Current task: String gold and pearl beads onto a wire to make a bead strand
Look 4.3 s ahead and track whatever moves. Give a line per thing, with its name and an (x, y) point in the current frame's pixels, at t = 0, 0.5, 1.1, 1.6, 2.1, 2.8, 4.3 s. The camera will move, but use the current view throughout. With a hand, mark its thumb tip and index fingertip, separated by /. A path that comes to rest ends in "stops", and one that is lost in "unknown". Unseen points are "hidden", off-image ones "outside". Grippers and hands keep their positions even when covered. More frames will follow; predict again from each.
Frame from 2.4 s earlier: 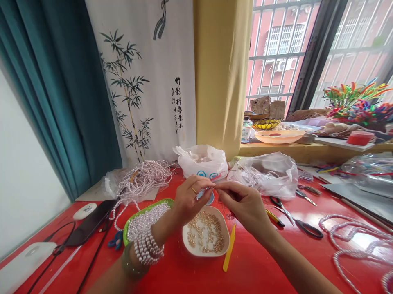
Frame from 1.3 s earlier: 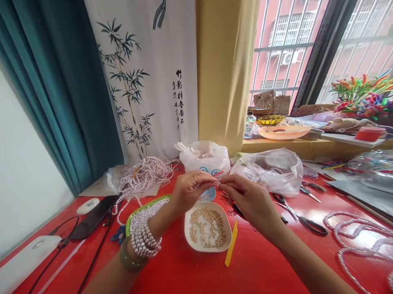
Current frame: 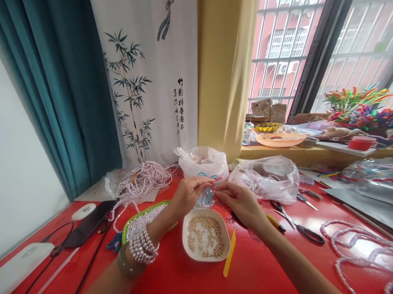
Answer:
short pearl and gold bead strand on wire: (209, 196) (200, 194) (203, 193) (209, 184) (203, 189) (191, 177) (208, 196)
left hand: (210, 183)/(216, 183) (197, 169)/(186, 150) (203, 166)/(191, 146) (201, 164)/(200, 162) (211, 174)/(212, 175) (183, 157)/(181, 158) (216, 183)/(214, 188)
right hand: (216, 193)/(215, 195) (210, 200)/(208, 202) (200, 178)/(196, 180) (210, 171)/(207, 171) (211, 170)/(209, 170) (200, 182)/(190, 188) (218, 169)/(216, 175)

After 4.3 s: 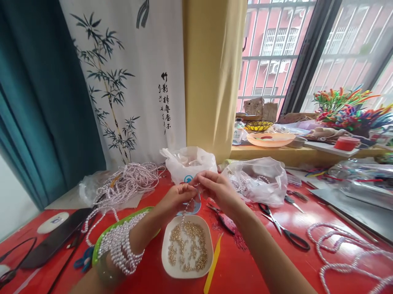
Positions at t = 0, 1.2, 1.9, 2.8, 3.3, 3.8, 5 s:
short pearl and gold bead strand on wire: (187, 207) (204, 186) (192, 204) (187, 204) (182, 197) (187, 180) (172, 178)
left hand: (197, 192)/(196, 196) (192, 199)/(193, 204) (175, 197)/(179, 194) (167, 216)/(172, 219) (185, 205)/(188, 204) (185, 167)/(183, 170) (166, 155)/(164, 157)
right hand: (198, 177)/(196, 184) (238, 154)/(237, 154) (209, 177)/(208, 178) (201, 188)/(199, 190) (185, 191)/(183, 191) (195, 168)/(188, 169) (178, 198)/(175, 202)

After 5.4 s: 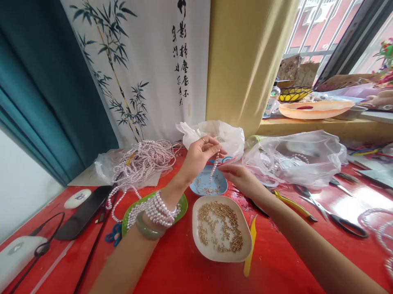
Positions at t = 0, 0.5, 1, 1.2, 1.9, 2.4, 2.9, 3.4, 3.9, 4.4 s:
short pearl and gold bead strand on wire: (215, 166) (213, 159) (207, 157) (208, 159) (211, 159) (209, 160) (209, 160) (210, 160) (209, 158) (205, 154)
left hand: (222, 145)/(220, 148) (206, 135)/(204, 139) (193, 135)/(191, 136) (192, 138)/(189, 139) (195, 141)/(192, 141) (193, 139)/(190, 139) (193, 140)/(191, 138) (194, 141)/(191, 139) (195, 142)/(192, 140) (200, 138)/(198, 139)
right hand: (220, 174)/(215, 172) (221, 175)/(214, 175) (218, 175)/(213, 180) (221, 174)/(221, 181) (226, 175)/(232, 180) (222, 177)/(218, 185) (221, 178)/(227, 185) (223, 176)/(234, 184) (221, 173)/(218, 181) (242, 157)/(239, 152)

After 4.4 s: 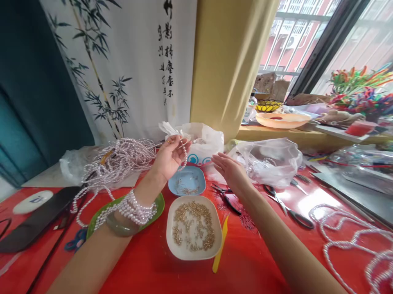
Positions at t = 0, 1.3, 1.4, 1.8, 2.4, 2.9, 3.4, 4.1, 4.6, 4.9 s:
short pearl and gold bead strand on wire: (185, 154) (204, 169) (200, 167) (187, 162) (183, 160) (183, 160) (186, 160) (189, 160) (190, 161) (192, 163)
left hand: (181, 137)/(179, 138) (208, 155)/(205, 157) (199, 147)/(196, 148) (178, 137)/(175, 138) (172, 139)/(170, 138) (171, 142)/(170, 143) (173, 142)/(173, 142) (179, 145)/(177, 144) (181, 147)/(179, 145) (188, 144)/(187, 144)
right hand: (220, 158)/(218, 153) (218, 152)/(210, 151) (207, 160)/(198, 164) (195, 176)/(186, 179) (192, 177)/(189, 183) (197, 174)/(191, 182) (198, 177)/(193, 180) (200, 175)/(196, 179) (200, 174)/(193, 179) (198, 169)/(189, 169)

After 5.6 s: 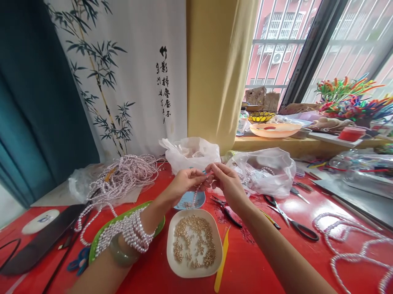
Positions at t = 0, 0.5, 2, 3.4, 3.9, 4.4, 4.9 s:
short pearl and gold bead strand on wire: (196, 192) (198, 191) (211, 172) (189, 177) (172, 181) (173, 175) (180, 178)
left hand: (210, 177)/(207, 181) (208, 177)/(205, 181) (203, 183)/(207, 181) (183, 155)/(181, 158) (162, 150)/(160, 152) (163, 154)/(159, 154) (167, 158)/(163, 156)
right hand: (211, 165)/(206, 171) (214, 164)/(208, 166) (242, 151)/(240, 149) (199, 172)/(190, 182) (180, 194)/(171, 195) (184, 192)/(181, 199) (190, 188)/(186, 196)

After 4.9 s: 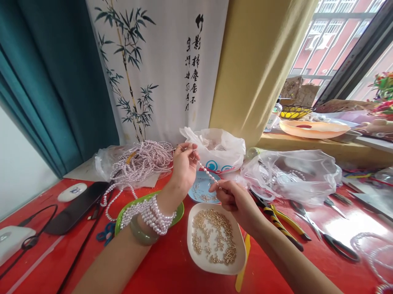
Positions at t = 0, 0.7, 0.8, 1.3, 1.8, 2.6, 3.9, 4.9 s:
short pearl and gold bead strand on wire: (208, 172) (213, 178) (214, 177) (213, 177) (214, 178) (217, 183) (221, 179) (223, 177)
left hand: (194, 149)/(190, 146) (201, 152)/(197, 150) (201, 153)/(197, 150) (205, 154)/(200, 152) (206, 156)/(201, 153) (211, 157)/(206, 157) (215, 163)/(212, 162) (220, 163)/(217, 164)
right hand: (219, 185)/(214, 192) (223, 188)/(229, 198) (223, 187)/(233, 200) (221, 189)/(222, 197) (221, 187)/(223, 198) (222, 189)/(218, 195) (225, 188)/(226, 196) (227, 183)/(235, 198)

